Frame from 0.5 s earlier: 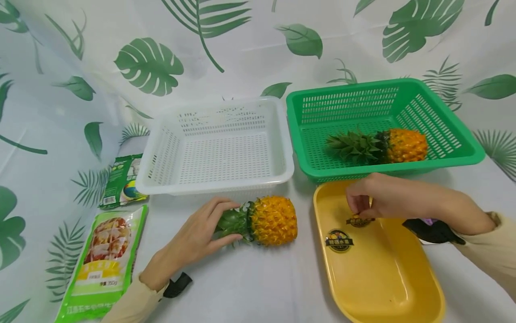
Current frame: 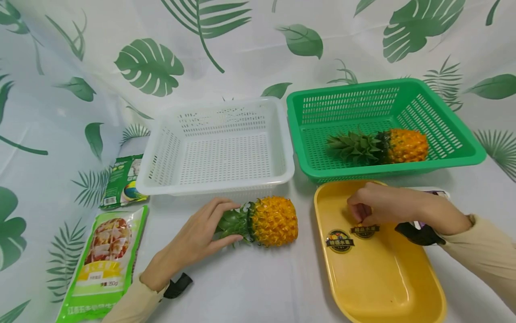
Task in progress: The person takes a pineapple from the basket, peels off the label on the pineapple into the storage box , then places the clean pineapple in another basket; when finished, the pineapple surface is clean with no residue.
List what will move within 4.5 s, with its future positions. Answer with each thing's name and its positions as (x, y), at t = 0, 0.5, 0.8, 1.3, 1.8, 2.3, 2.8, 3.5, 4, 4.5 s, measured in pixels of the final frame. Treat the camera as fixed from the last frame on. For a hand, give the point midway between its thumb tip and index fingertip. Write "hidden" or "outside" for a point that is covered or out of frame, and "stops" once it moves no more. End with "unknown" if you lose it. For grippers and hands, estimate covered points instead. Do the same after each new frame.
right hand: (367, 223) (365, 222) (363, 221) (360, 212) (306, 214) (279, 222) (275, 222) (272, 227) (272, 228) (282, 230)

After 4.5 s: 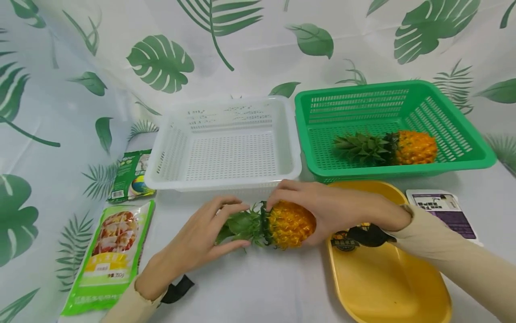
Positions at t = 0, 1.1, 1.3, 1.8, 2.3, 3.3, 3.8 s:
small pineapple with green crown: (272, 224) (388, 122) (394, 106) (393, 95) (385, 104) (375, 117) (372, 120)
left hand: (258, 223) (323, 196) (330, 185) (332, 162) (334, 156) stops
right hand: (289, 228) (414, 128) (420, 111) (422, 99) (407, 106) (394, 116) (390, 116)

